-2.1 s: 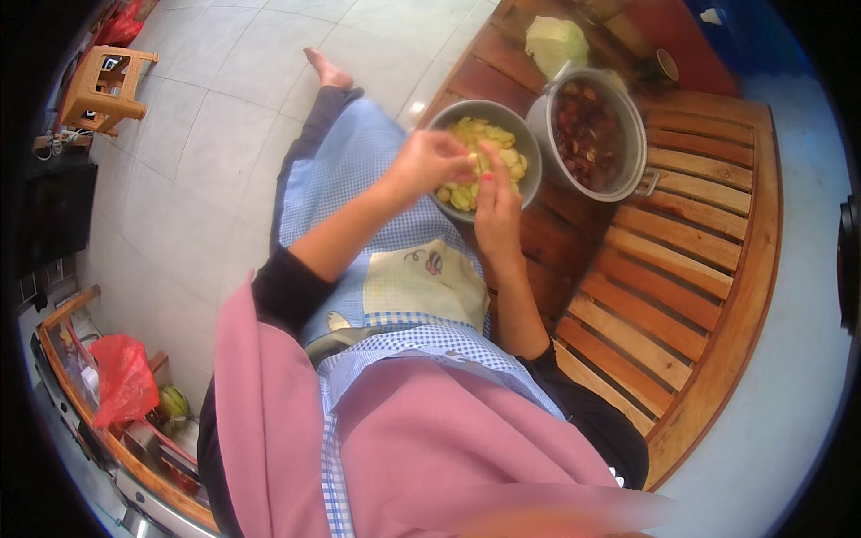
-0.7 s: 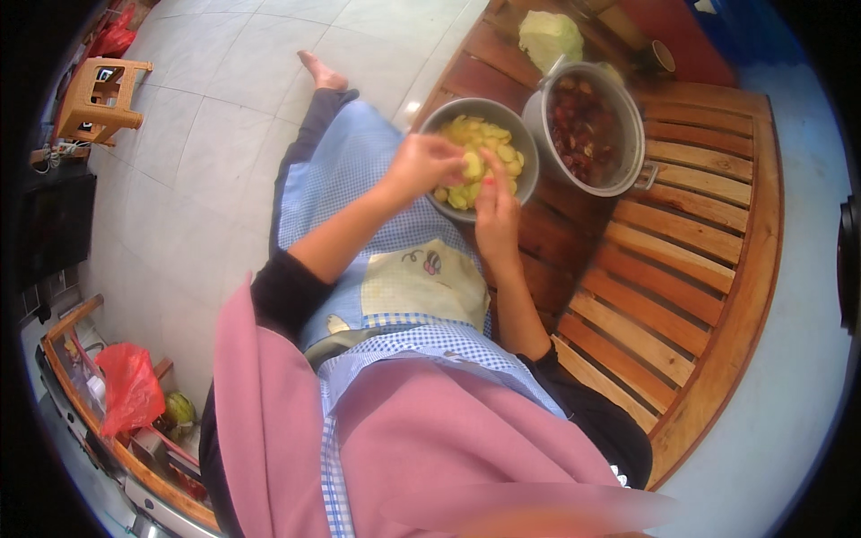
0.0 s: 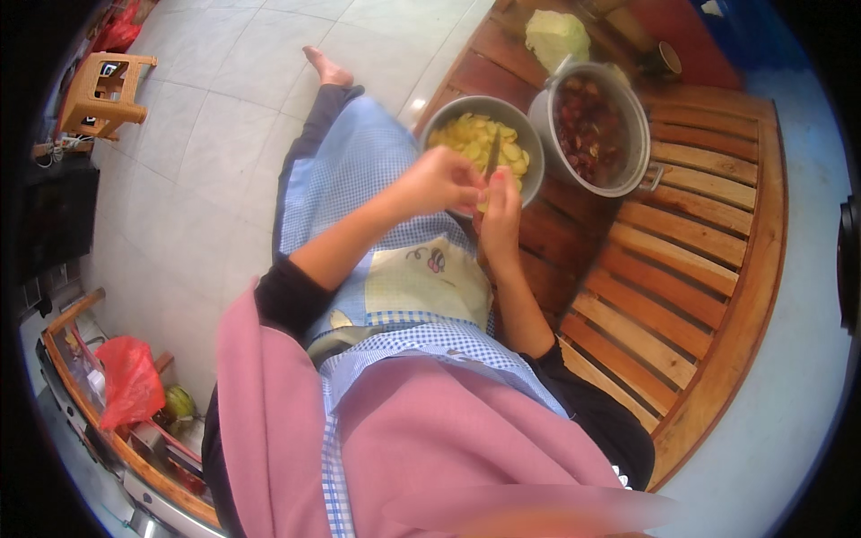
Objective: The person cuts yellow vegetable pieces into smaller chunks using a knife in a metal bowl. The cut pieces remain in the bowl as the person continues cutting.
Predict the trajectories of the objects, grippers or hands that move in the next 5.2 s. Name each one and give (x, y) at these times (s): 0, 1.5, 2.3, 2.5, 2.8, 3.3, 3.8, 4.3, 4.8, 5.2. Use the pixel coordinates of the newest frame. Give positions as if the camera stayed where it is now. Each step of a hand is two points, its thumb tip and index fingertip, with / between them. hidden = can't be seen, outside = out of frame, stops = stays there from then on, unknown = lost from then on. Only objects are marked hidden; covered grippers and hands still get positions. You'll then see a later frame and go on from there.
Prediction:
wooden-handled knife: (487, 182) hidden (495, 194) (513, 212) (542, 208) (523, 198) (506, 189) (488, 179) (502, 203) (512, 204)
yellow vegetable slice: hidden hidden hidden hidden hidden (486, 154) (474, 156) (483, 193) hidden hidden
left hand: (479, 189)/(475, 184) (489, 166)/(483, 158) (477, 184)/(483, 172) (459, 158)/(464, 143) (497, 172)/(499, 165) (483, 157)/(481, 146) (472, 157)/(468, 154) (483, 196)/(485, 192) (491, 158)/(504, 135) (475, 201)/(481, 195)
right hand: (497, 171)/(485, 165) (498, 168)/(500, 142) (508, 163)/(486, 165) (531, 173)/(514, 163) (559, 183)/(537, 172) (535, 173)/(511, 165) (490, 172)/(487, 141) (495, 173)/(485, 176) (522, 174)/(501, 161) (539, 180)/(511, 166)

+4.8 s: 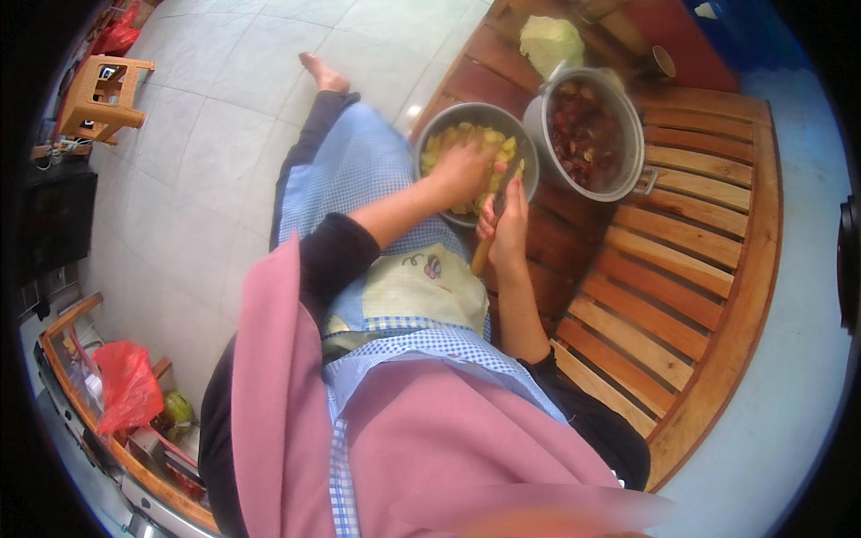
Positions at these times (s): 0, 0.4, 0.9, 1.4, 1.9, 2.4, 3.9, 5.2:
wooden-handled knife: (498, 208) (508, 210) (514, 210) (497, 197) (478, 183) (498, 201) (516, 206) hidden
left hand: (487, 164)/(499, 141) (471, 207)/(477, 201) (498, 163)/(511, 152) (471, 168)/(465, 161) (476, 199)/(474, 197) (444, 186)/(443, 181) (473, 176)/(486, 163) (479, 177)/(476, 177)
right hand: (518, 180)/(497, 167) (535, 185)/(506, 172) (539, 190)/(512, 176) (489, 177)/(486, 150) (478, 186)/(479, 177) (515, 176)/(493, 166) (542, 183)/(511, 173) (492, 183)/(484, 169)

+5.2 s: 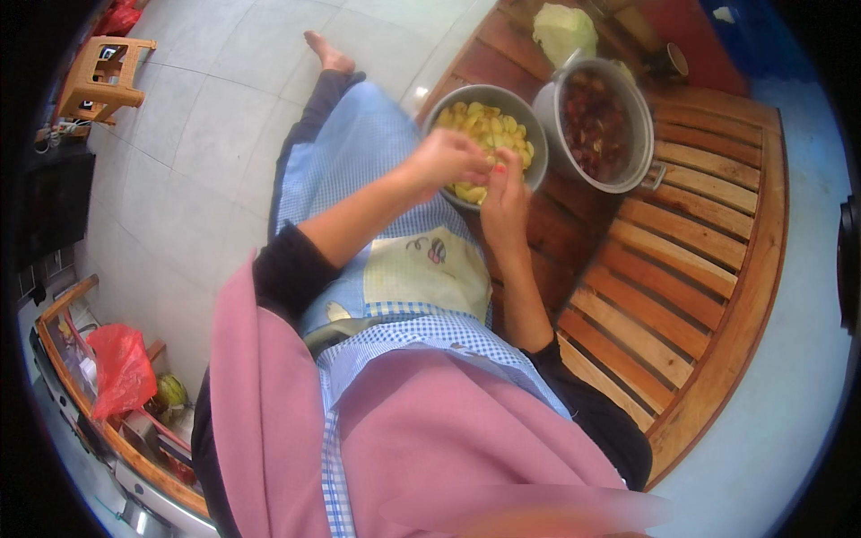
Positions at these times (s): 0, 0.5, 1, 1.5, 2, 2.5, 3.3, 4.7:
yellow vegetable slice: hidden hidden (488, 157) (483, 158) (481, 175) hidden hidden hidden
left hand: (487, 162)/(484, 162) (465, 183)/(464, 170) (483, 156)/(477, 157) (479, 152)/(479, 154) (482, 179)/(477, 177) (484, 138)/(487, 132) (483, 155)/(479, 153) (492, 138)/(486, 127)
right hand: (500, 168)/(493, 154) (534, 161)/(517, 145) (533, 167)/(512, 152) (497, 170)/(489, 145) (491, 178)/(488, 169) (524, 168)/(507, 163) (498, 170)/(496, 144) (528, 172)/(504, 161)

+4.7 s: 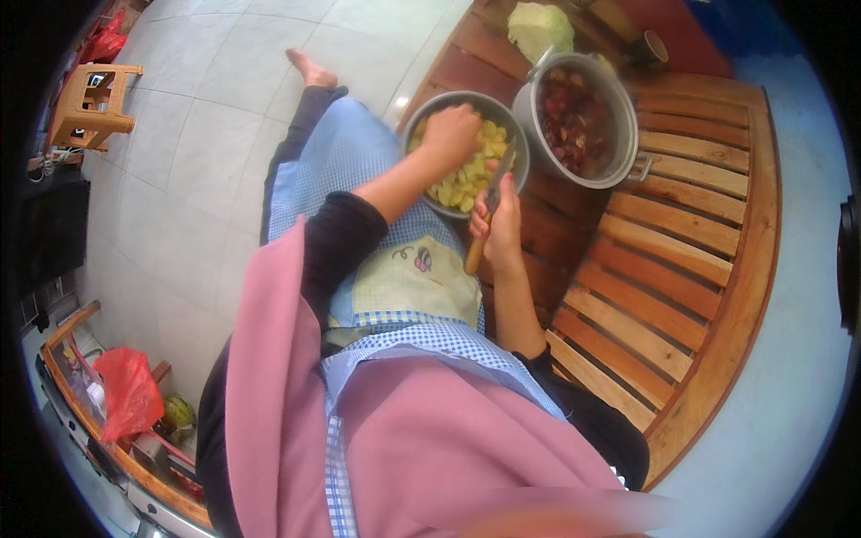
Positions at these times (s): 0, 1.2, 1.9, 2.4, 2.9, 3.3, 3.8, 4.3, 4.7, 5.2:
wooden-handled knife: (491, 204) hidden (504, 203) (518, 199) (505, 199) (495, 198) (483, 198) (528, 204) (502, 198) (487, 194)
yellow vegetable slice: hidden hidden hidden hidden (470, 149) (465, 168) hidden hidden hidden hidden
yellow vegetable slice: hidden hidden hidden hidden hidden hidden hidden hidden (468, 147) (468, 167)
left hand: (475, 143)/(469, 132) (459, 172)/(457, 166) (455, 180)/(463, 170) (487, 166)/(487, 155) (459, 148)/(458, 142) (457, 168)/(456, 165) (459, 150)/(464, 139) (491, 157)/(496, 152) (457, 145)/(457, 142) (459, 162)/(460, 163)
right hand: (511, 174)/(487, 165) (476, 179)/(474, 159) (530, 177)/(502, 180) (538, 173)/(518, 174) (482, 170)/(483, 141) (472, 172)/(469, 156) (506, 169)/(485, 162) (551, 181)/(525, 167) (518, 169)/(498, 154) (478, 175)/(472, 152)

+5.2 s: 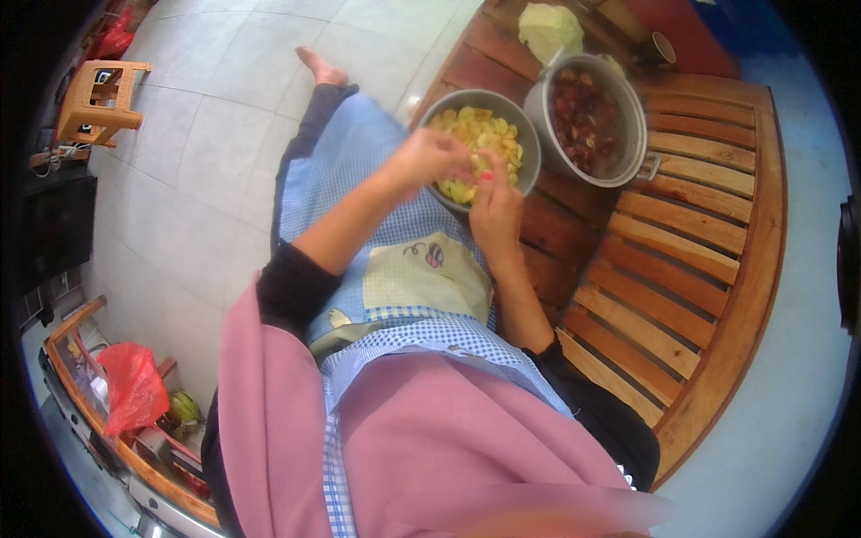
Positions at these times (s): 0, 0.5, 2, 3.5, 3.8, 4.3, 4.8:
wooden-handled knife: (498, 192) (484, 188) hidden (519, 197) (518, 197) (504, 188) (488, 179)
yellow vegetable slice: (479, 164) (481, 191) hidden hidden hidden hidden hidden
yellow vegetable slice: hidden hidden hidden hidden hidden (477, 150) (483, 192)
left hand: (471, 159)/(471, 161) (468, 182)/(472, 174) (472, 176)/(467, 176) (487, 152)/(484, 153) (493, 157)/(491, 146) (478, 162)/(476, 162) (478, 187)/(476, 186)
right hand: (489, 172)/(484, 150) (496, 166)/(479, 168) (477, 175)/(477, 162) (537, 172)/(509, 163) (537, 171)/(509, 163) (495, 165)/(489, 144) (498, 163)/(490, 161)

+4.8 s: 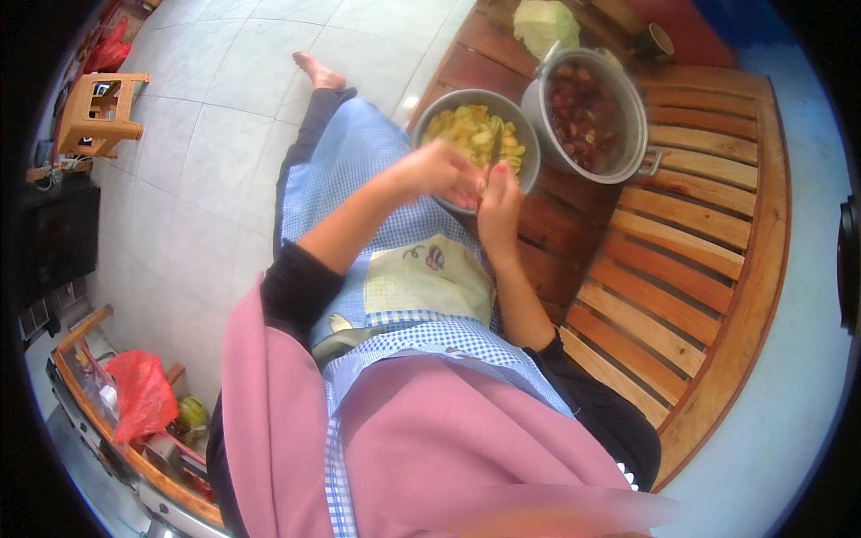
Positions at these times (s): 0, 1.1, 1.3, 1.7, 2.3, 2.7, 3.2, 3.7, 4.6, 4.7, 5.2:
wooden-handled knife: (487, 179) (524, 201) (522, 201) (490, 195) (498, 199) (503, 201) (512, 200) (512, 198) (500, 196) (500, 196) (493, 196)
yellow vegetable slice: hidden hidden (503, 134) (481, 150) hidden hidden hidden hidden hidden hidden hidden
left hand: (477, 187)/(475, 187) (494, 144)/(494, 137) (493, 134)/(494, 129) (475, 145)/(475, 142) (476, 189)/(473, 189) (461, 176)/(457, 173) (457, 130)/(452, 130) (468, 146)/(458, 138) (465, 178)/(461, 177) (465, 182)/(461, 181) (472, 179)/(473, 176)
right hand: (497, 163)/(489, 160) (549, 175)/(519, 161) (543, 174)/(516, 162) (499, 168)/(496, 142) (483, 181)/(481, 179) (519, 167)/(498, 167) (528, 164)/(501, 160) (525, 163)/(498, 162) (477, 182)/(474, 163) (474, 184)/(472, 170) (510, 167)/(485, 168)

